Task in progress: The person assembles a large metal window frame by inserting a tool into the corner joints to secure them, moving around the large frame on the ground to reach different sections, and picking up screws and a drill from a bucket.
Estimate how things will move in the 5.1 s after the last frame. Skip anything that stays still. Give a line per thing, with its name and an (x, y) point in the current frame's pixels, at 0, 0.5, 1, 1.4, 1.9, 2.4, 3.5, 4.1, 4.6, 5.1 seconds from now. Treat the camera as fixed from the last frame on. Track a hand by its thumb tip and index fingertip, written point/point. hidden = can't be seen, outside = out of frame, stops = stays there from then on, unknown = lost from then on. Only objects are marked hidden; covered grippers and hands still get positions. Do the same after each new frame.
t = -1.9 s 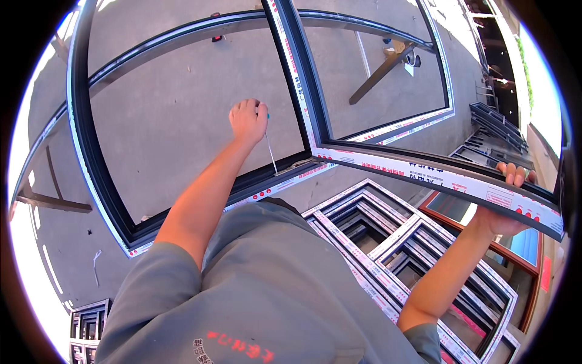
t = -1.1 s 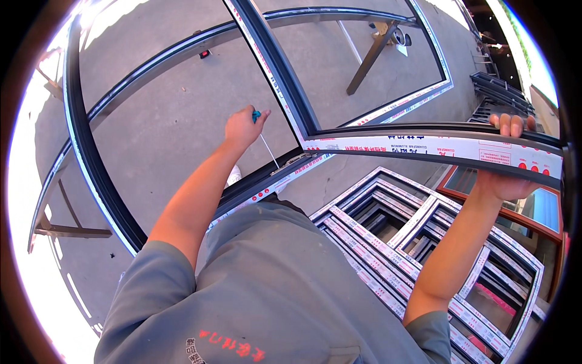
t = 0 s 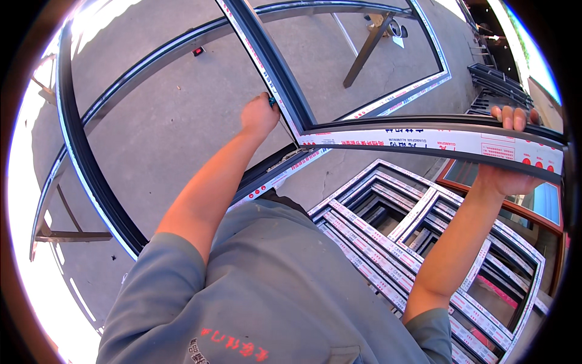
teal-handled screwdriver: (276, 107) (283, 122) (277, 111) (277, 115) (276, 113) (276, 109) (281, 118) stops
left hand: (272, 105)/(266, 102) (281, 103)/(278, 97) (260, 82)/(279, 87) (269, 89)/(270, 91) (277, 99)/(274, 109) (277, 106)/(271, 100) (273, 105)/(269, 104) (276, 108)/(277, 104) (274, 101)/(272, 101) (268, 87)/(278, 93)

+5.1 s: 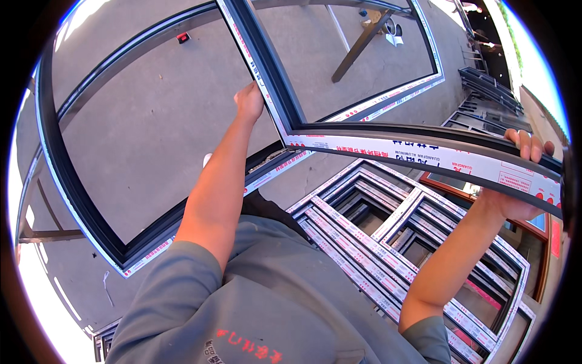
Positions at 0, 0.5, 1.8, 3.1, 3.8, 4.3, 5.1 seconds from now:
teal-handled screwdriver: (268, 114) (263, 110) (255, 100) (262, 98) (259, 98) (249, 88) (243, 110)
hinged window sash with printed tape: (427, 152) (443, 148) (433, 148) (439, 148) (437, 147) (438, 147) (441, 150)
left hand: (256, 79)/(266, 86) (258, 95)/(255, 89) (259, 96)/(261, 93) (260, 96)/(256, 89) (258, 96)/(254, 92) (255, 84)/(254, 82) (242, 101)/(238, 100)

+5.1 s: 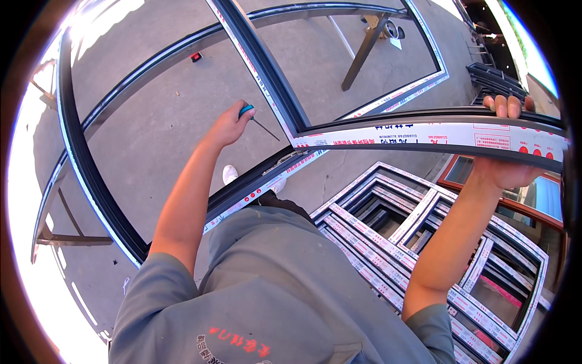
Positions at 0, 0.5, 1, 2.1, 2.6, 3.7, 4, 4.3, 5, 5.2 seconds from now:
teal-handled screwdriver: (254, 119) (268, 119) (270, 116) (273, 114) (273, 114) (268, 107) (266, 106) (261, 109) (254, 104) (256, 104)
hinged window sash with printed tape: (429, 134) (428, 137) (423, 139) (424, 138) (424, 137) (429, 130) (434, 129) (442, 128) (447, 127) (447, 130)
left hand: (252, 111)/(248, 111) (268, 109)/(265, 113) (265, 99)/(277, 100) (266, 103)/(271, 99) (267, 100)/(269, 101) (269, 106)/(267, 102) (269, 105)/(264, 101) (258, 94)/(262, 105) (263, 97)/(262, 94) (265, 100)/(261, 95)
right hand: (555, 170)/(528, 97) (557, 174)/(526, 99) (556, 174)/(527, 102) (554, 172)/(528, 103) (556, 172)/(527, 103) (557, 173)/(527, 97) (554, 173)/(527, 98) (552, 160)/(542, 114) (556, 162)/(547, 130) (558, 171)/(551, 113)

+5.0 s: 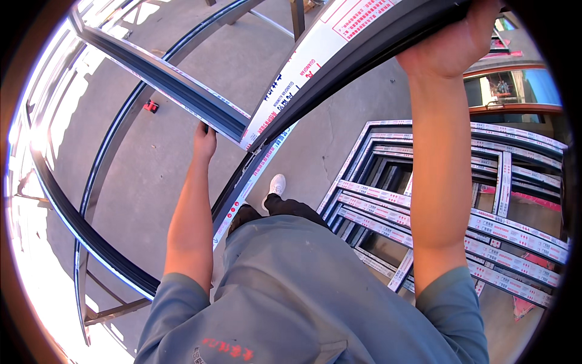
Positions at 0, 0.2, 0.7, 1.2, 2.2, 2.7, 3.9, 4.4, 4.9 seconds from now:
teal-handled screwdriver: (206, 129) (207, 128) (208, 128) (213, 128) (230, 139) (220, 132) (218, 130) (212, 126) (217, 135)
hinged window sash with printed tape: (329, 50) (334, 52) (328, 56) (337, 63) (337, 69) (342, 72) (341, 75) (341, 73) (338, 69)
left hand: (210, 119)/(210, 117) (212, 121)/(209, 118) (212, 122)/(211, 119) (214, 124)/(213, 123) (221, 136)/(216, 132) (196, 120)/(211, 117) (220, 126)/(215, 122) (213, 127)/(209, 118) (211, 124)/(208, 127)

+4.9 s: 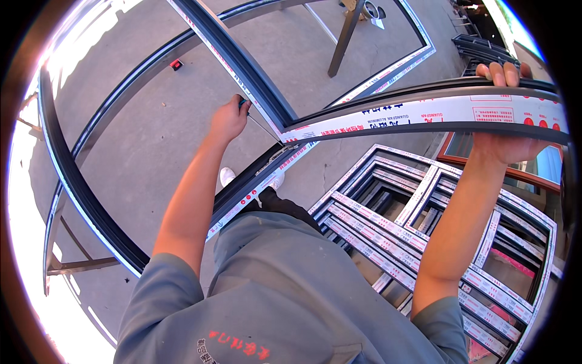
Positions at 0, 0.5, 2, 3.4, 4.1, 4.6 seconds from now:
teal-handled screwdriver: (249, 115) (252, 111) (253, 111) (252, 108) (254, 115) (192, 122)
hinged window sash with printed tape: (420, 110) (422, 110) (421, 112) (419, 116) (436, 117) (439, 108)
left hand: (248, 102)/(242, 103) (251, 104)/(250, 102) (250, 107)/(252, 109) (237, 91)/(252, 96) (241, 99)/(240, 98) (187, 117)/(186, 117)

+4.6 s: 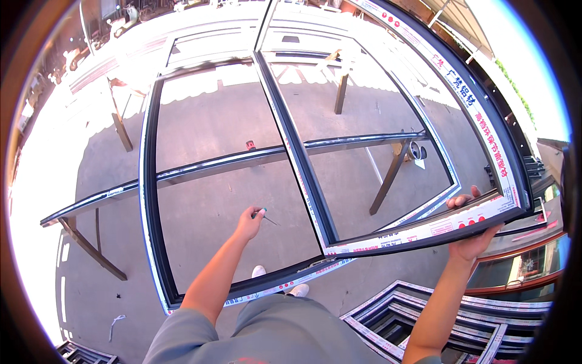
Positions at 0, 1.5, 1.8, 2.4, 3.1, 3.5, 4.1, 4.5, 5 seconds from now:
teal-handled screwdriver: (265, 217) (248, 331) (254, 356) outside (96, 316) (80, 289) (57, 263) (37, 243) (46, 206)
hinged window sash with printed tape: (429, 236) (426, 212) (404, 232) stops
left hand: (263, 211)/(261, 211) (252, 337)/(248, 331) (251, 354)/(247, 347) outside outside (132, 363)/(134, 362) (62, 332)/(63, 331) (63, 326)/(66, 328) (34, 260)/(36, 262)
right hand: (506, 226)/(475, 187) (432, 304)/(454, 261) (315, 330)/(304, 314) outside (100, 318)/(99, 316) (82, 291)/(82, 290) (58, 268)/(59, 266) (38, 247)/(37, 246) (46, 210)/(46, 207)

